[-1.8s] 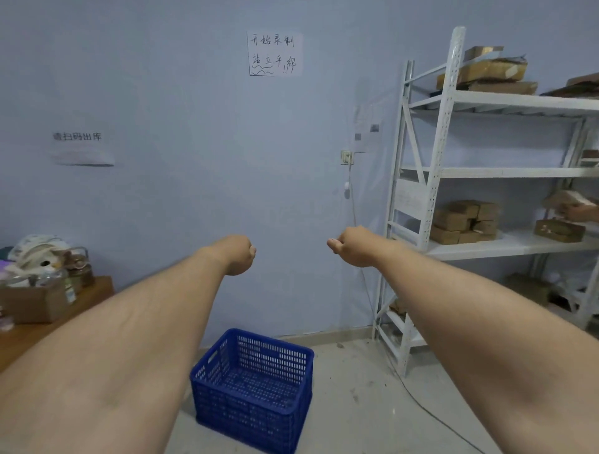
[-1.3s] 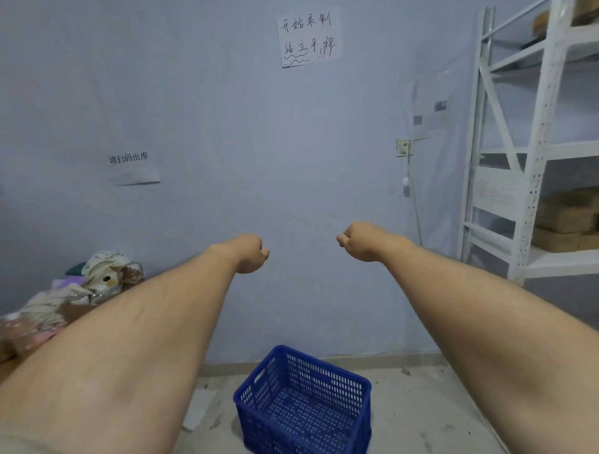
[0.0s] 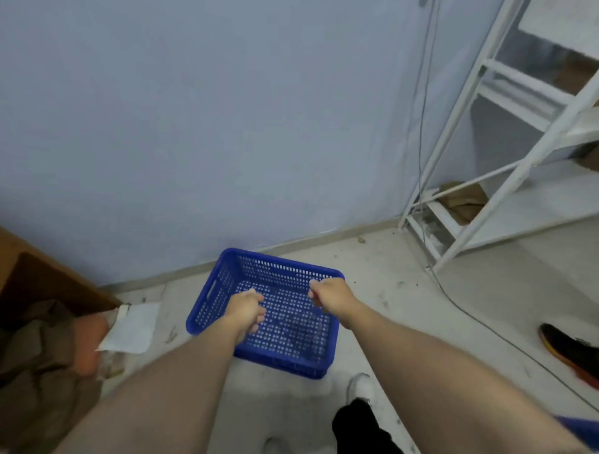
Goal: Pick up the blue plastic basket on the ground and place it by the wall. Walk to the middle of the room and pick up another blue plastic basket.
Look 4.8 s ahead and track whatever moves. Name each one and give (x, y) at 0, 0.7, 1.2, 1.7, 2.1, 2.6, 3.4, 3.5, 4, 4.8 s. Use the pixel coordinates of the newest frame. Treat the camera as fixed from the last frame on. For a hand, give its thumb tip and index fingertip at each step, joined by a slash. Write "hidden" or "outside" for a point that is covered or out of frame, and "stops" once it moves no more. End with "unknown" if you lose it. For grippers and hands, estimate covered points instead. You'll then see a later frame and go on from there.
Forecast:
blue plastic basket: (271, 311) (271, 311) (275, 309) (275, 296) (273, 288) (268, 273) (273, 285) stops
left hand: (253, 292)/(262, 302) (251, 309)/(258, 312) (240, 339)/(234, 334) (244, 336)/(252, 331) (239, 329)/(245, 322) (243, 313)/(246, 308) (259, 274)/(257, 281) (266, 256)/(264, 264) (330, 211)/(324, 223) outside
right hand: (314, 286)/(313, 300) (326, 314)/(327, 308) (312, 359)/(326, 369) (330, 336)/(331, 339) (305, 319)/(305, 320) (303, 294)/(303, 293) (312, 257)/(316, 269) (325, 244)/(326, 252) (402, 227)/(397, 234) outside

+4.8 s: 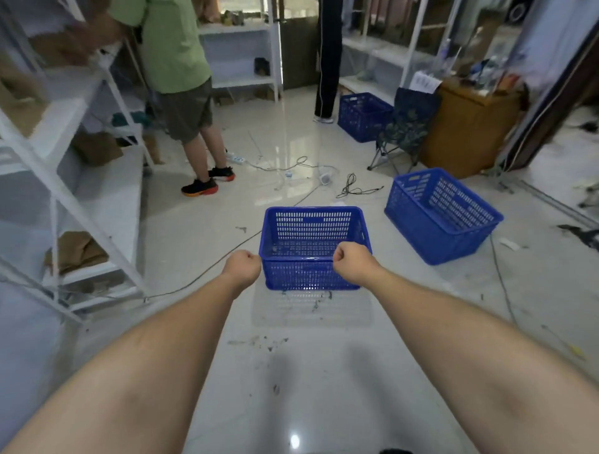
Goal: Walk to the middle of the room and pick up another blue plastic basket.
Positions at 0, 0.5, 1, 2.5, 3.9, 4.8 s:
blue plastic basket: (314, 247) (314, 247) (314, 247) (314, 247) (310, 223) (318, 130)
left hand: (254, 261)/(259, 269) (379, 260)/(385, 266) (389, 231)/(393, 230) (323, 182)/(325, 186) (305, 255)/(302, 262) (320, 203)/(315, 214)
right hand: (340, 263)/(335, 264) (474, 267)/(469, 267) (472, 232)/(468, 230) (357, 161)/(359, 165) unknown

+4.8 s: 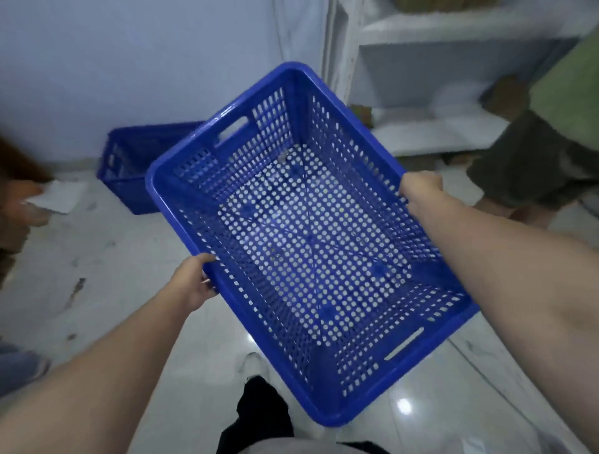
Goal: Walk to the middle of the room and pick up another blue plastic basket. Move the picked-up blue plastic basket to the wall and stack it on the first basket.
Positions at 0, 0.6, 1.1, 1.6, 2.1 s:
blue plastic basket: (314, 242) (192, 190) (172, 152) (144, 113) (120, 85)
left hand: (218, 258)/(215, 255) (119, 267)/(120, 262) (104, 199)/(102, 196) (92, 158)/(89, 156) (64, 117)/(67, 123)
right hand: (402, 189)/(402, 189) (215, 80)/(224, 83) (186, 67)/(191, 69) (161, 34)/(161, 37) (137, 11)/(134, 16)

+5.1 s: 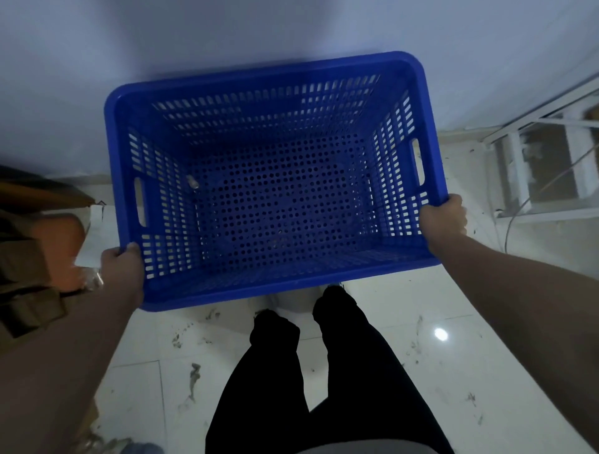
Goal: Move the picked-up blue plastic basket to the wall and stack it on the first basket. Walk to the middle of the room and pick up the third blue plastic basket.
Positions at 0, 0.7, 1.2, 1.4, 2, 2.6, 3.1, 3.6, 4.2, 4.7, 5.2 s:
blue plastic basket: (276, 189) (280, 183) (282, 182) (282, 178) (282, 171) (289, 168) (344, 182) stops
left hand: (137, 244)/(128, 249) (247, 288)/(230, 291) (245, 285)/(228, 279) (249, 291)/(229, 282) (252, 319)/(231, 282) (254, 311)/(232, 268) (419, 302)/(403, 344) outside outside outside outside
right hand: (424, 210)/(440, 198) (368, 285)/(364, 269) (366, 277)/(364, 259) (368, 286)/(359, 259) (366, 290)/(362, 260) (367, 284)/(368, 250) outside outside outside outside outside

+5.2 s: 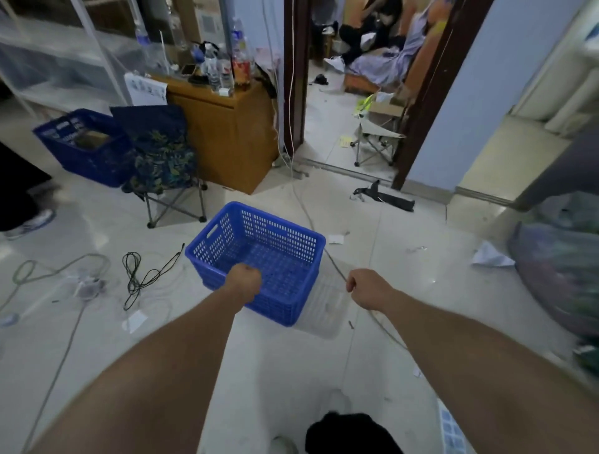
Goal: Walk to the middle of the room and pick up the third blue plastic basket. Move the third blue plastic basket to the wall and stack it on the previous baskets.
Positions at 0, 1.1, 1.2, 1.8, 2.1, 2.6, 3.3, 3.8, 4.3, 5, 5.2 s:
blue plastic basket: (257, 260) (257, 260) (257, 260) (251, 257) (242, 246) (196, 215) (98, 439) outside hidden hidden hidden
right hand: (359, 289)/(349, 290) (295, 193)/(291, 196) (292, 197)/(290, 199) (285, 229)/(286, 225) (279, 211)/(277, 212) (232, 164)/(232, 166) (12, 328)/(10, 328) unknown

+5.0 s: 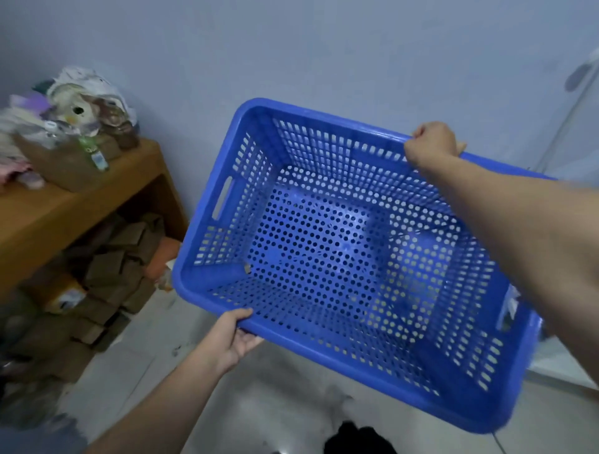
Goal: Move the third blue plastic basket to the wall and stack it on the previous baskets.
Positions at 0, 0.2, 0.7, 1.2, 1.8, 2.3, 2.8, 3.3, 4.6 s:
blue plastic basket: (356, 257) (346, 221) (336, 187) (328, 171) (317, 183) (315, 172) (313, 179) (311, 182) (317, 183)
left hand: (256, 314)/(260, 310) (257, 268)/(251, 267) (279, 210)/(277, 208) (278, 182)/(277, 185) (240, 166)/(234, 156) (241, 149)/(237, 152) (239, 156)/(232, 156) (237, 159)/(229, 150) (254, 200)/(256, 191)
right hand: (421, 149)/(414, 149) (391, 117)/(384, 118) (351, 118)/(350, 119) (353, 158)/(354, 148) (415, 195)/(429, 191) (414, 183)/(414, 196) (416, 186)/(416, 199) (405, 203)/(425, 204) (360, 226)/(363, 217)

